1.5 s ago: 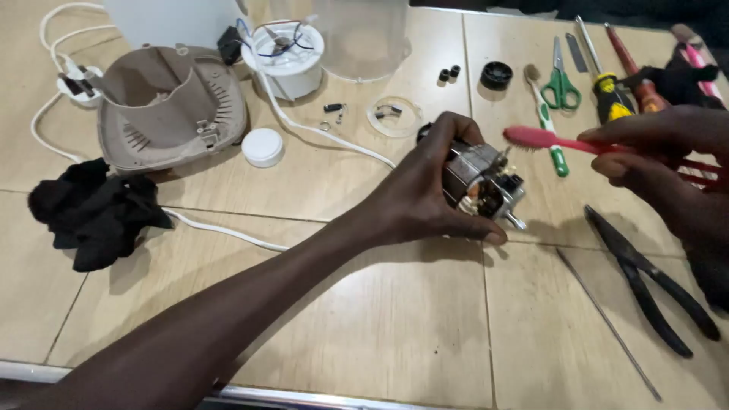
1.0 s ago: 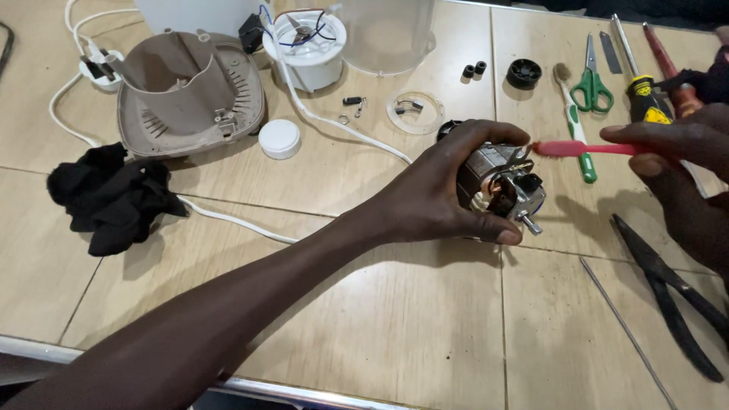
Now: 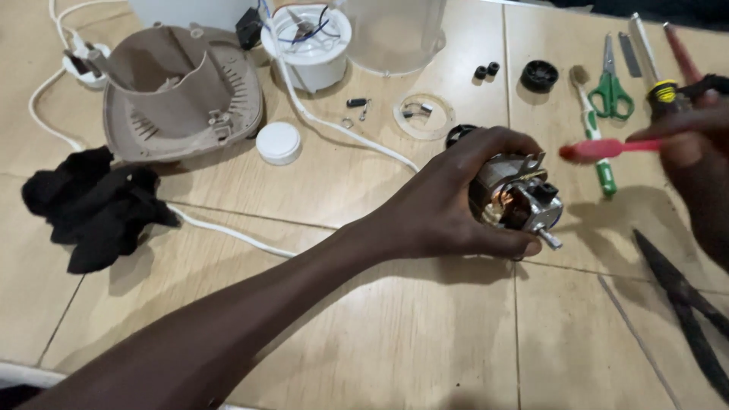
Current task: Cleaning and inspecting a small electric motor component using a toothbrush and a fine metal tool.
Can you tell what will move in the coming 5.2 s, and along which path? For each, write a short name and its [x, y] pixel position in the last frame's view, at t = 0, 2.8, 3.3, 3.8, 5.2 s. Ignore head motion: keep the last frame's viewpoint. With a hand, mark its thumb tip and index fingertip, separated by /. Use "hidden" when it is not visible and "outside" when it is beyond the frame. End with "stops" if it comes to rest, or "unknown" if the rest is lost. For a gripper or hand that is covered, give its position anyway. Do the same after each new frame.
small electric motor: [515, 196] [529, 209] [532, 206] [538, 226] [529, 217]
pink toothbrush: [649, 145] hidden [651, 183] [606, 217] [680, 156]
left hand: [533, 252]/[535, 159] [530, 264]/[561, 170] [529, 263]/[562, 171] [521, 277]/[583, 192] [543, 276]/[562, 181]

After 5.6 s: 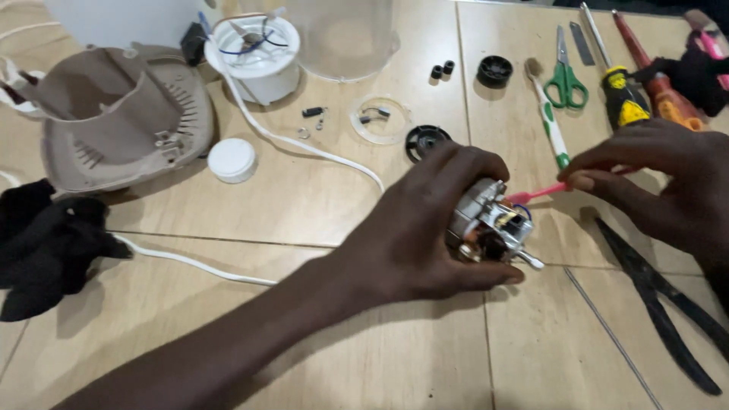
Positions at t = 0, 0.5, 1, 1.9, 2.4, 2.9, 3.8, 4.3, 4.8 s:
small electric motor: [490, 225] [497, 237] [490, 246] [496, 250] [499, 251] [494, 246] [475, 241] [482, 244] [482, 247]
pink toothbrush: [569, 186] [576, 195] [577, 207] stops
carbon brush with spring: [367, 117] [367, 117] [367, 117] [362, 117] [436, 70] [457, 113] [508, 216] [510, 224] [513, 226]
left hand: [515, 284]/[504, 183] [517, 307]/[484, 202] [515, 294]/[464, 220] [528, 287]/[462, 208] [533, 294]/[468, 215] [556, 294]/[481, 194] [489, 222]/[491, 203] [503, 236]/[497, 225] [503, 234]/[498, 226]
right hand: [567, 176]/[561, 174] [572, 169]/[584, 171] [504, 265]/[525, 259] [375, 118]/[368, 113] [449, 80]/[447, 59] [580, 178]/[579, 144] [513, 223]/[505, 205] [518, 234]/[515, 222] [525, 234]/[517, 221]

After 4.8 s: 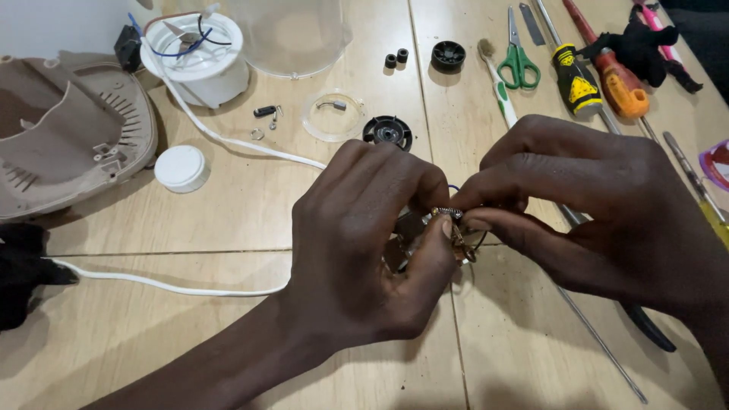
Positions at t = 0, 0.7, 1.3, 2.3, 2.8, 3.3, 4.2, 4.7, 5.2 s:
small electric motor: [419, 237] [439, 227] [434, 231] [439, 237] [440, 235] [440, 234] [450, 240] [449, 247] [430, 240]
carbon brush with spring: [449, 212] [468, 202] hidden [474, 218] [456, 213] [460, 209] [480, 215] hidden hidden
left hand: [438, 221]/[433, 213] [464, 211]/[473, 190] [449, 219]/[451, 220] [466, 223]/[471, 213] [450, 226]/[465, 219] [460, 219]/[452, 213] [466, 222]/[462, 225] [460, 219]/[472, 217] [450, 270]/[439, 221]
right hand: [467, 218]/[459, 206] [468, 208]/[483, 200] [476, 246]/[457, 206] [467, 245]/[450, 189] [468, 241]/[454, 197] [465, 239]/[451, 195] [465, 246]/[457, 203] [466, 247]/[452, 197] [465, 226]/[454, 197]

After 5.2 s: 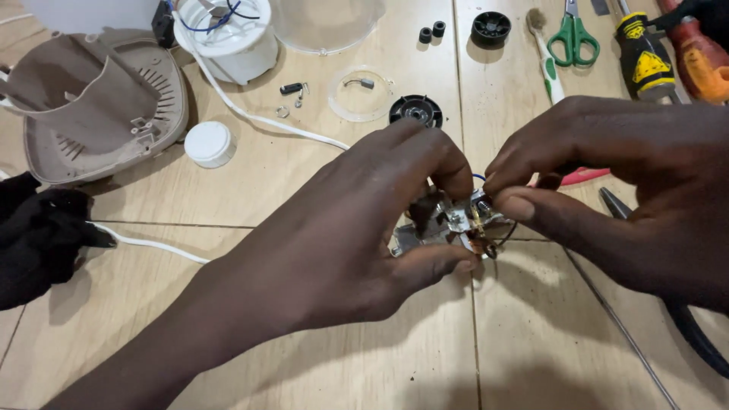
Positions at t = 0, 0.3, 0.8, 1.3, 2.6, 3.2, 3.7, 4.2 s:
small electric motor: [447, 225] [452, 225] [452, 221] [468, 228] [460, 232] [459, 226] [460, 226] [459, 220]
thin metal tool: [620, 326] [620, 326] [620, 326] [620, 326] [655, 198] [592, 193] [589, 192] hidden
left hand: [466, 259]/[457, 205] [488, 266]/[452, 209] [484, 254]/[463, 205] [516, 279]/[469, 205] [521, 277]/[469, 217] [519, 264]/[468, 207] [521, 263]/[470, 210] [494, 221]/[474, 210]
right hand: [487, 212]/[478, 180] [495, 193]/[488, 184] [488, 197]/[487, 199] [586, 229]/[596, 230] outside/[680, 195] outside/[660, 158] [715, 183]/[633, 174] [666, 131]/[594, 157]

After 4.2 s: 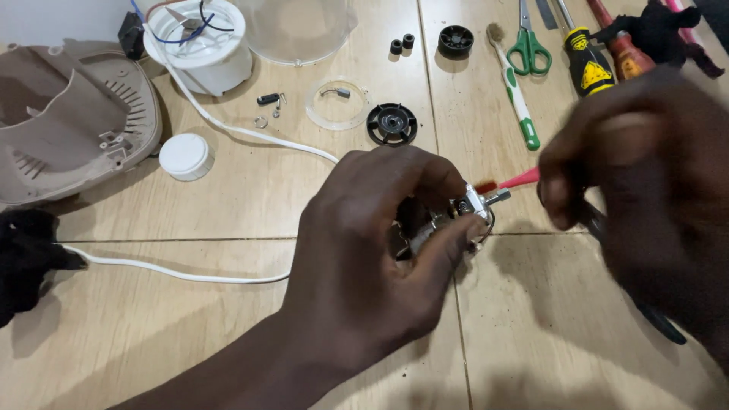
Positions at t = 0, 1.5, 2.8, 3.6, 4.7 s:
small electric motor: [444, 222] [439, 239] [443, 240] stops
thin metal tool: hidden [507, 228] [533, 199] [539, 188] hidden
left hand: [476, 221]/[458, 212] [464, 204]/[460, 205] [471, 210]/[470, 199] [465, 210]/[468, 206] [456, 213]/[461, 207]
right hand: [616, 135]/[557, 159] [467, 249]/[474, 238] [481, 238]/[500, 251] [483, 230]/[489, 237] [584, 135]/[517, 190]

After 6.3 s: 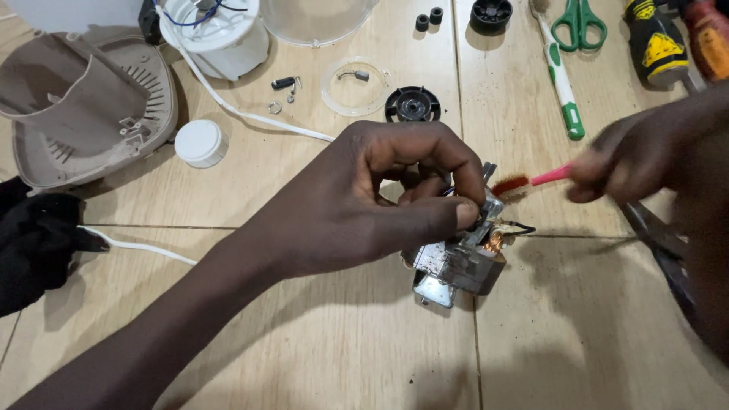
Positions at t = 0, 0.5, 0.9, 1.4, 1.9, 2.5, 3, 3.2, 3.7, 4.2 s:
small electric motor: [459, 253] [459, 250] [454, 249] [454, 251] [453, 250] [453, 254] [451, 267] [451, 275] [461, 261] [470, 259]
thin metal tool: [621, 241] [588, 225] [561, 211] [548, 210] [544, 219] [600, 223] [640, 204] [645, 201] [571, 155] [510, 162]
left hand: [476, 215]/[480, 209] [472, 211]/[477, 206] [470, 209]/[474, 204] [472, 210]/[482, 202] [466, 212]/[481, 201] [470, 215]/[483, 202] [502, 216]/[515, 213] [491, 220]/[504, 217] [450, 217]/[500, 213] [456, 204]/[502, 217]

